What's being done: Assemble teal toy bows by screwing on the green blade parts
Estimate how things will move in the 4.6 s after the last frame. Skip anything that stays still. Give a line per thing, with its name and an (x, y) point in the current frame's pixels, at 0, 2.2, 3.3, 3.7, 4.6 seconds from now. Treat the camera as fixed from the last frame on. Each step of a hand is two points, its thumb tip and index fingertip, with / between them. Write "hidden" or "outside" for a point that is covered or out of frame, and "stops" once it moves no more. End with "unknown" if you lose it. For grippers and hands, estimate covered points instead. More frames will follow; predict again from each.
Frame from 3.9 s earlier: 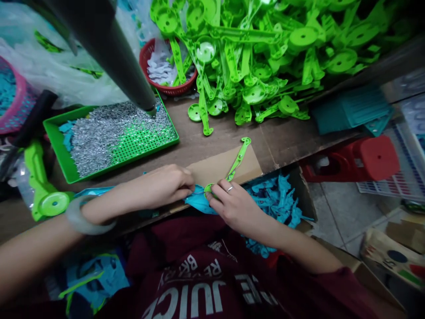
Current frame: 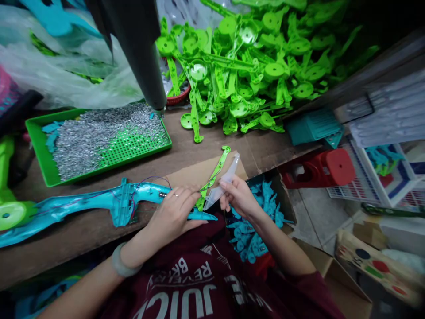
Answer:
green blade base half: (212, 178) (220, 164) (220, 164) (220, 164) hidden
translucent blade insert: (223, 182) (199, 176) hidden hidden (218, 181)
green blade cover half: hidden (220, 168) (215, 182) stops
left hand: (207, 218)/(202, 197) (195, 235)/(201, 199) (194, 218)/(192, 201) (196, 213)/(190, 200) (194, 212)/(206, 198)

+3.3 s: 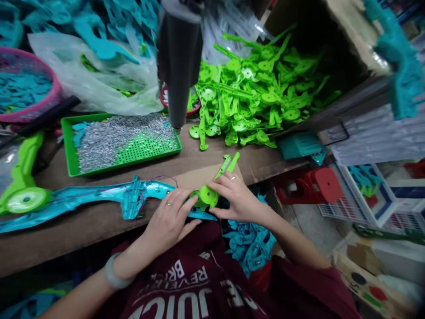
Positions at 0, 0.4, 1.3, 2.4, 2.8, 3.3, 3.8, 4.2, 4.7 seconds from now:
translucent blade insert: hidden hidden (221, 184) (220, 183) (222, 180) (223, 183) (220, 182) (212, 181) (204, 188)
green blade cover half: (218, 183) (215, 184) (215, 183) (216, 182) (218, 179) (222, 176) (219, 173) (207, 185) (203, 189)
gray electric screwdriver: (179, 58) (179, 58) (179, 58) (179, 58) (179, 58) (179, 58) (179, 58) (151, 38) (92, 81)
left hand: (197, 216)/(197, 198) (198, 213)/(196, 198) (197, 211)/(208, 199) (194, 216)/(206, 205) (208, 199)/(207, 186) (216, 188)/(215, 190) (212, 197)/(211, 189) (190, 216)/(196, 200) (188, 213)/(195, 199)
right hand: (211, 207)/(207, 185) (202, 212)/(196, 189) (255, 138)/(251, 155) (229, 153)/(230, 160) (236, 153)/(235, 159) (224, 169)/(221, 174) (223, 168)/(227, 179) (171, 99)/(168, 84) (119, 122)/(124, 106)

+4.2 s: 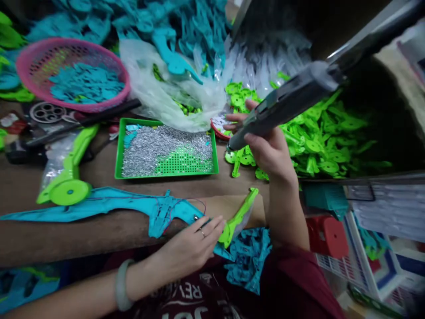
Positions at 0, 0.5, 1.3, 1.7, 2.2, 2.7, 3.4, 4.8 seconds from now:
translucent blade insert: (245, 219) (237, 224) (238, 226) (240, 218) stops
gray electric screwdriver: (282, 105) (240, 133) (233, 133) (349, 168) (329, 195) (330, 200) (322, 192) (326, 207)
right hand: (249, 142)/(245, 123) (187, 144)/(194, 129) (187, 140)/(198, 132) (268, 154)/(276, 139) (289, 182)/(298, 175) (288, 183)/(299, 176) (285, 182)/(295, 175) (284, 190)/(297, 183)

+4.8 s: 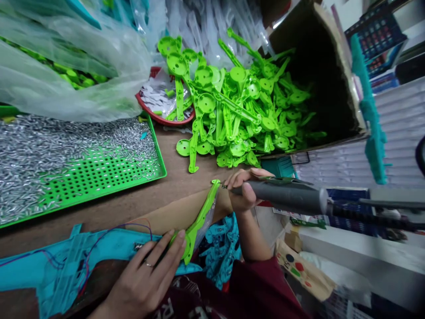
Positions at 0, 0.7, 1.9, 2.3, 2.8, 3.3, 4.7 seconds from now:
teal toy bow body: (68, 266) (69, 267) (100, 256) (74, 264) (70, 266) (81, 260) (69, 267)
green blade cover half: (199, 221) (199, 220) (193, 229) (196, 219) (199, 221) (194, 228) (199, 224)
gray electric screwdriver: (284, 194) (275, 168) (123, 117) (306, 231) (246, 174) hidden outside
left hand: (171, 268)/(185, 247) (169, 269)/(187, 247) (181, 264)/(184, 249) (172, 263)/(187, 244) (172, 265)/(188, 246) (177, 260)/(186, 244) (173, 267)/(183, 247)
right hand: (244, 183)/(256, 173) (241, 176)/(245, 163) (54, 156)/(74, 129) (237, 212)/(242, 182) unknown

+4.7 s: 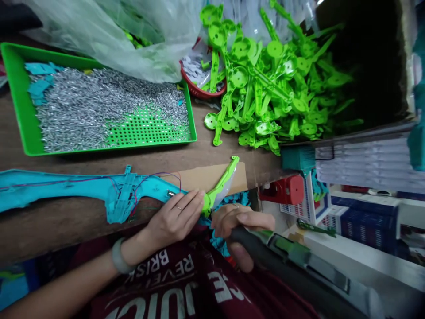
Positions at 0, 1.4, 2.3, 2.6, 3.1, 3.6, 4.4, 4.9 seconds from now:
green blade cover half: (220, 186) (213, 191) (212, 193) (211, 193) (212, 194) (214, 194) (225, 194) (225, 194)
gray electric screwdriver: (302, 273) (292, 261) (294, 269) (295, 271) (294, 269) (294, 273) (284, 129) hidden
left hand: (196, 213)/(204, 202) (205, 217)/(210, 208) (204, 214)/(209, 206) (204, 214)/(210, 207) (203, 212)/(210, 208) (204, 213)/(209, 207) (116, 239)/(144, 227) (108, 211)/(125, 203)

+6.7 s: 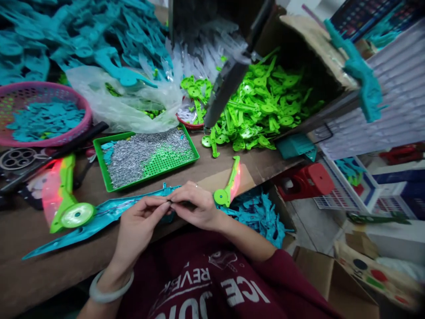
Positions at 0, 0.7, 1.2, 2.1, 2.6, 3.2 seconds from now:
teal toy bow body: (166, 202) (162, 204) (176, 211) (179, 206) (179, 204) (177, 202)
left hand: (169, 204)/(166, 204) (164, 207)/(166, 198) (166, 210)/(181, 195) (178, 205)/(190, 202) (179, 202)/(179, 203) (178, 208)/(188, 195)
right hand: (171, 204)/(170, 204) (184, 201)/(171, 202) (182, 196)/(177, 206) (200, 200)/(195, 206) (197, 186)/(188, 187) (184, 188)/(183, 188)

